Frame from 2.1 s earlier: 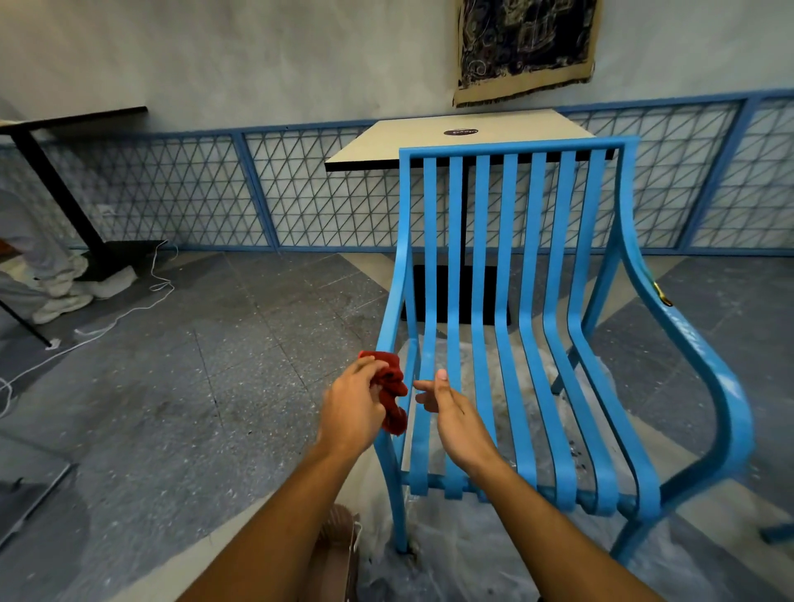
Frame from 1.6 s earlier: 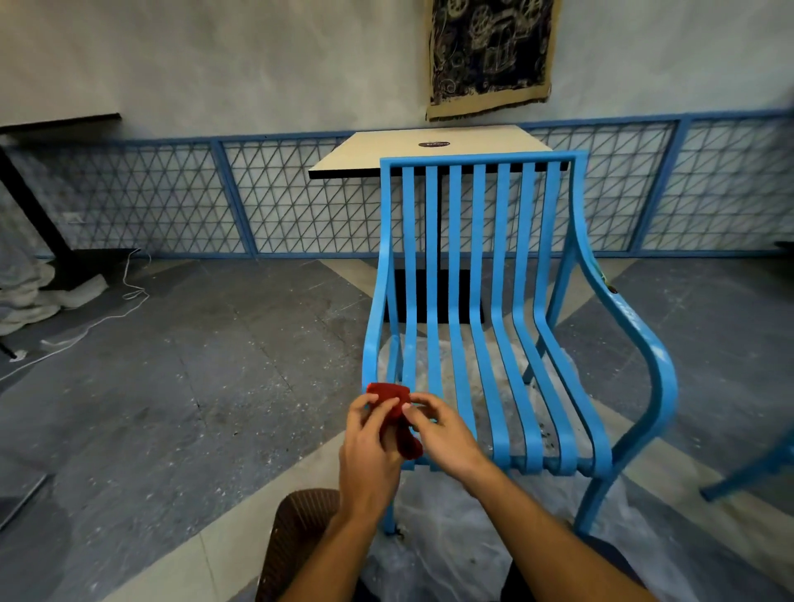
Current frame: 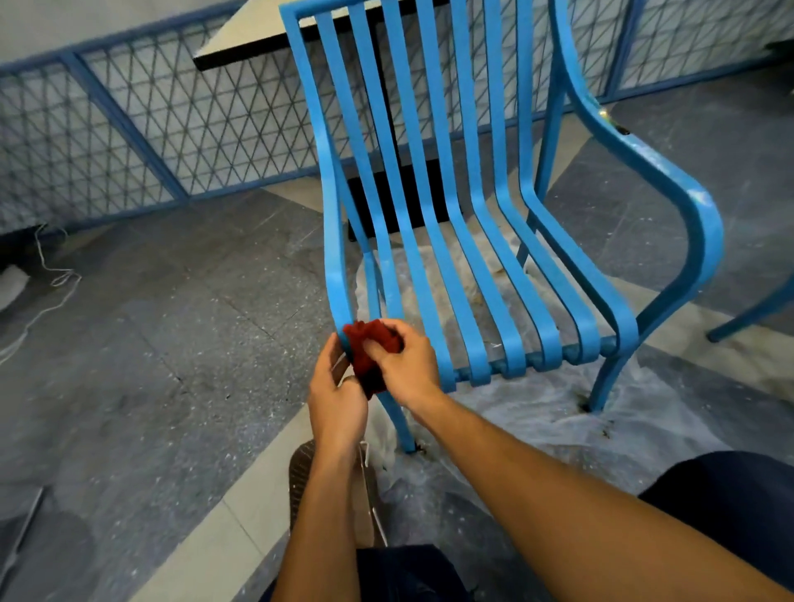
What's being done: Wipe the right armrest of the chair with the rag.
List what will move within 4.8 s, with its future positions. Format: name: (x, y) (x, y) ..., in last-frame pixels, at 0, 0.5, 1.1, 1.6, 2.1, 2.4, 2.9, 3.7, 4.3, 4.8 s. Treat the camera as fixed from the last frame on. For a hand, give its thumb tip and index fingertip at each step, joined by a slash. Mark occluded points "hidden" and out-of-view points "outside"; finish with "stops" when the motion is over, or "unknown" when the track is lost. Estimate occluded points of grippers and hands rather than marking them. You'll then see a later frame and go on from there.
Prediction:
red rag: (368, 350) (376, 376) (439, 351) (563, 292) (662, 200) (687, 143) (676, 178) (718, 180) (684, 186) (718, 238)
left hand: (354, 378)/(341, 332) (342, 382)/(335, 332) (441, 350)/(417, 320) (583, 299)/(558, 276) (678, 209)/(641, 180) (703, 148)/(675, 120) (663, 186)/(683, 151) (690, 190)/(730, 155) (655, 204)/(694, 162) (685, 253)/(733, 212)
right hand: (365, 342)/(368, 329) (376, 356)/(379, 350) (435, 344)/(433, 326) (573, 276)/(573, 260) outside/(764, 232) outside/(731, 228) outside/(728, 227) outside/(727, 230) outside/(733, 227) outside/(749, 235)

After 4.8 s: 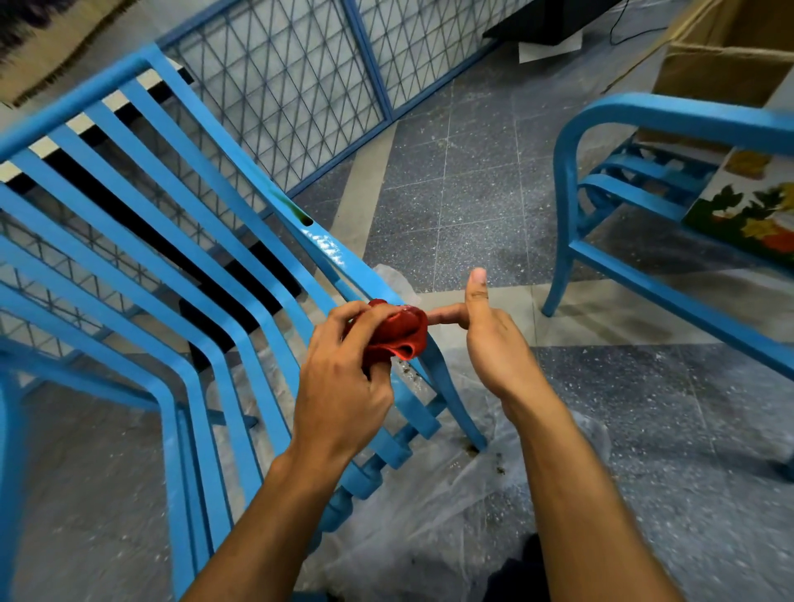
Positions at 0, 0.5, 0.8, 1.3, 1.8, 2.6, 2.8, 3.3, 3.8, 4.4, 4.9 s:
red rag: (397, 331) (440, 328) (421, 341) (410, 349) (430, 355) (439, 378) (435, 367) (442, 382) (440, 382) (448, 390) (461, 405)
left hand: (381, 358)/(390, 304) (434, 362)/(420, 317) (355, 314)/(369, 280) (376, 290)/(381, 257) (378, 296)/(383, 266) (380, 299)/(385, 267) (379, 302)/(376, 257) (411, 314)/(411, 320) (414, 308)/(414, 324) (414, 309)/(412, 319) (412, 309)/(411, 317)
right hand: (482, 265)/(417, 321) (411, 311)/(423, 310) (416, 307)/(432, 296) (410, 330)/(419, 313) (430, 336)/(456, 319) (441, 362)/(449, 347) (439, 355)/(448, 335) (442, 377)/(449, 360) (440, 380)/(447, 358) (452, 394)/(459, 375) (461, 408)/(465, 393)

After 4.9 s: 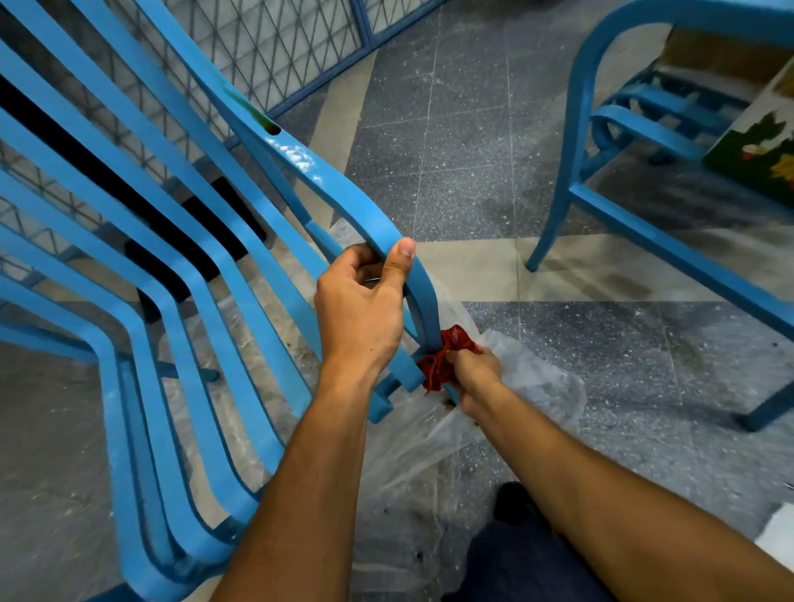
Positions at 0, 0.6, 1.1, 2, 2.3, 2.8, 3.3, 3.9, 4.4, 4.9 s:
red rag: (445, 357) (479, 404) (460, 403) (443, 361) (440, 338) (438, 317) (245, 383) (240, 218) (251, 136) (272, 118)
left hand: (407, 238)/(403, 250) (403, 242)/(404, 251) (403, 243)/(404, 249) (407, 235)/(400, 256) (408, 232)/(405, 261) (405, 338)/(372, 284) (268, 391)/(176, 286) (244, 203)/(187, 183) (261, 148)/(224, 95) (278, 133)/(258, 83)
right hand: (446, 361)/(450, 345) (487, 403)/(483, 395) (467, 390)/(457, 393) (452, 366)/(449, 351) (449, 341)/(442, 327) (439, 316)/(431, 289) (274, 393)/(238, 326) (323, 208)/(272, 170) (342, 211)/(359, 166) (341, 211)/(353, 189)

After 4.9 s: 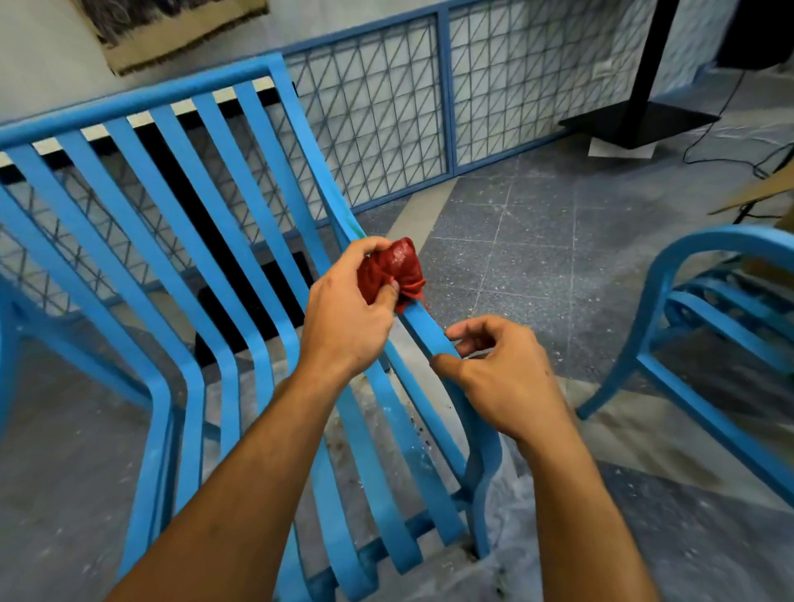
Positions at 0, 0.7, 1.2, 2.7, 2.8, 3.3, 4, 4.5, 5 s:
red rag: (393, 272) (408, 277) (394, 257) (384, 300) (417, 313) (345, 280) (363, 243) (379, 250) (384, 265)
left hand: (394, 283)/(391, 245) (405, 288)/(406, 247) (394, 268)/(393, 231) (381, 309)/(382, 273) (412, 324)/(416, 280) (342, 279)/(316, 258) (358, 248)/(356, 216) (375, 262)/(367, 218) (388, 284)/(395, 257)
right hand: (432, 361)/(447, 344) (412, 335)/(425, 307) (403, 336)/(418, 302) (483, 274)/(437, 294) (486, 274)/(435, 297) (456, 272)/(420, 297) (473, 270)/(420, 295) stops

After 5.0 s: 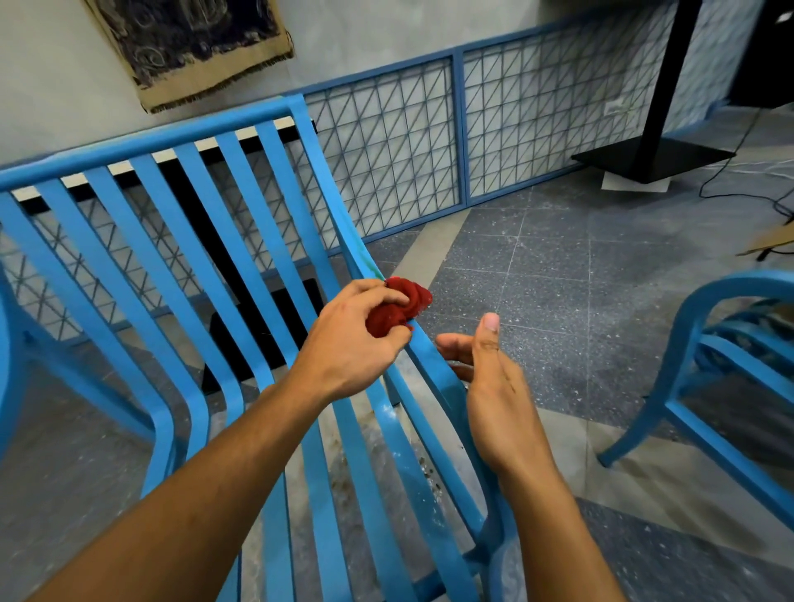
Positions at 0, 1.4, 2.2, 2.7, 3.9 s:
red rag: (398, 305) (412, 304) (354, 254) (338, 178) (433, 327)
left hand: (403, 326)/(410, 297) (397, 313)/(419, 294) (350, 254)/(353, 231) (332, 201)/(326, 165) (424, 350)/(431, 321)
right hand: (498, 316)/(434, 344) (498, 314)/(434, 339) (428, 254)/(409, 291) (424, 280)/(410, 306) (482, 283)/(462, 298)

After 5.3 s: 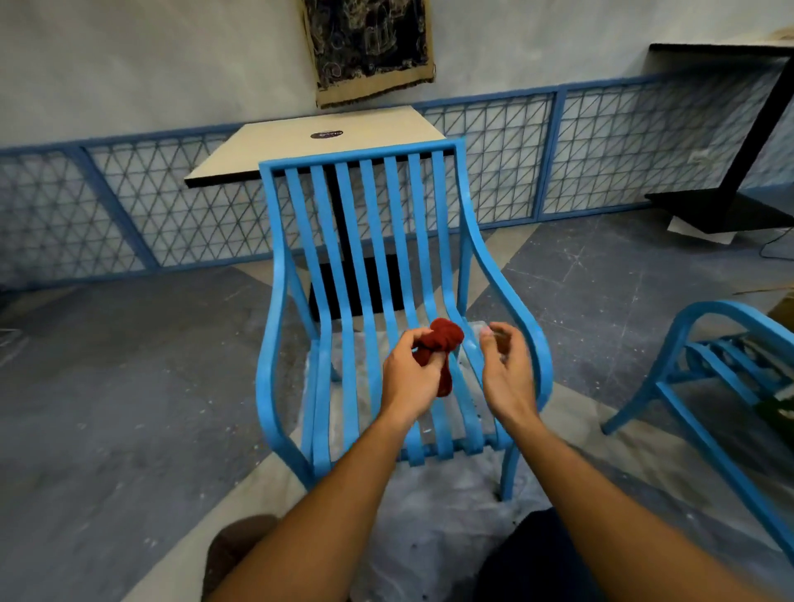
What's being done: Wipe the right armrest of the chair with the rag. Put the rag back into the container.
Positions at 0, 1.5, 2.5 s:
red rag: (439, 348) (190, 583) outside
left hand: (440, 350)/(440, 339) (186, 576)/(180, 570) outside
right hand: (486, 331)/(486, 329) (203, 548)/(225, 557) (244, 560)/(251, 593)

